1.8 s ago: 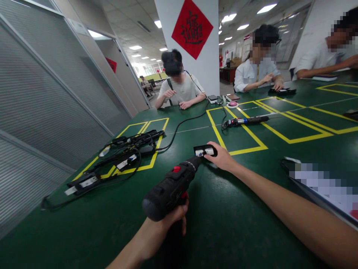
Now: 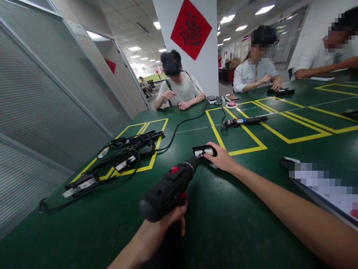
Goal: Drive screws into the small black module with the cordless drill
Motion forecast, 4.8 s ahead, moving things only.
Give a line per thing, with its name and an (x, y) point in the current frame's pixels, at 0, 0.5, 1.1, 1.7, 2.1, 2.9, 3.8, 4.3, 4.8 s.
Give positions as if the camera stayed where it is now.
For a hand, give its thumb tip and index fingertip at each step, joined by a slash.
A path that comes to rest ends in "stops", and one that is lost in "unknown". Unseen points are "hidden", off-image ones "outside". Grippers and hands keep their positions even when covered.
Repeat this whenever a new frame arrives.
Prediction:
left hand: (186, 205)/(188, 203) (186, 205)/(188, 205) (186, 206)/(188, 202) (185, 205)/(187, 203) (186, 205)/(187, 204) (186, 204)/(187, 197) (187, 205)/(189, 193) (186, 206)/(188, 204) (185, 204)/(187, 203)

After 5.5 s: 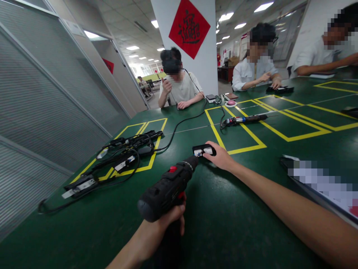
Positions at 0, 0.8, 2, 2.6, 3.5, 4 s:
left hand: (184, 204)/(187, 202) (185, 204)/(187, 201) (184, 203)/(187, 201) (184, 203)/(185, 202) (183, 205)/(185, 199) (184, 212)/(187, 205)

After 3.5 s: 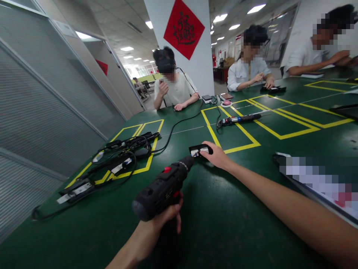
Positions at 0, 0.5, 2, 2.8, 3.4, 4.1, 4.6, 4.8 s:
left hand: (180, 204)/(182, 198) (180, 211)/(184, 204) (174, 210)/(179, 204) (175, 207)/(179, 201) (176, 206)/(181, 200) stops

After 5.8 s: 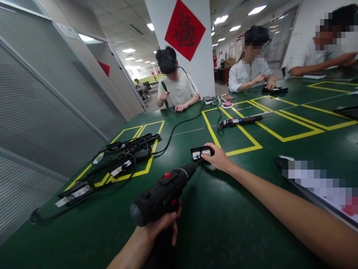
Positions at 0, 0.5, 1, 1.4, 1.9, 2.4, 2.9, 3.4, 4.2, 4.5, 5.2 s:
left hand: (177, 210)/(181, 205) (181, 211)/(183, 214) (180, 210)/(183, 204) (179, 208)/(182, 204) (178, 210)/(181, 211) (178, 209)/(181, 211) (178, 210)/(181, 211) (178, 209)/(180, 209) (179, 209)/(182, 210) (179, 208)/(182, 208) (179, 208)/(182, 202)

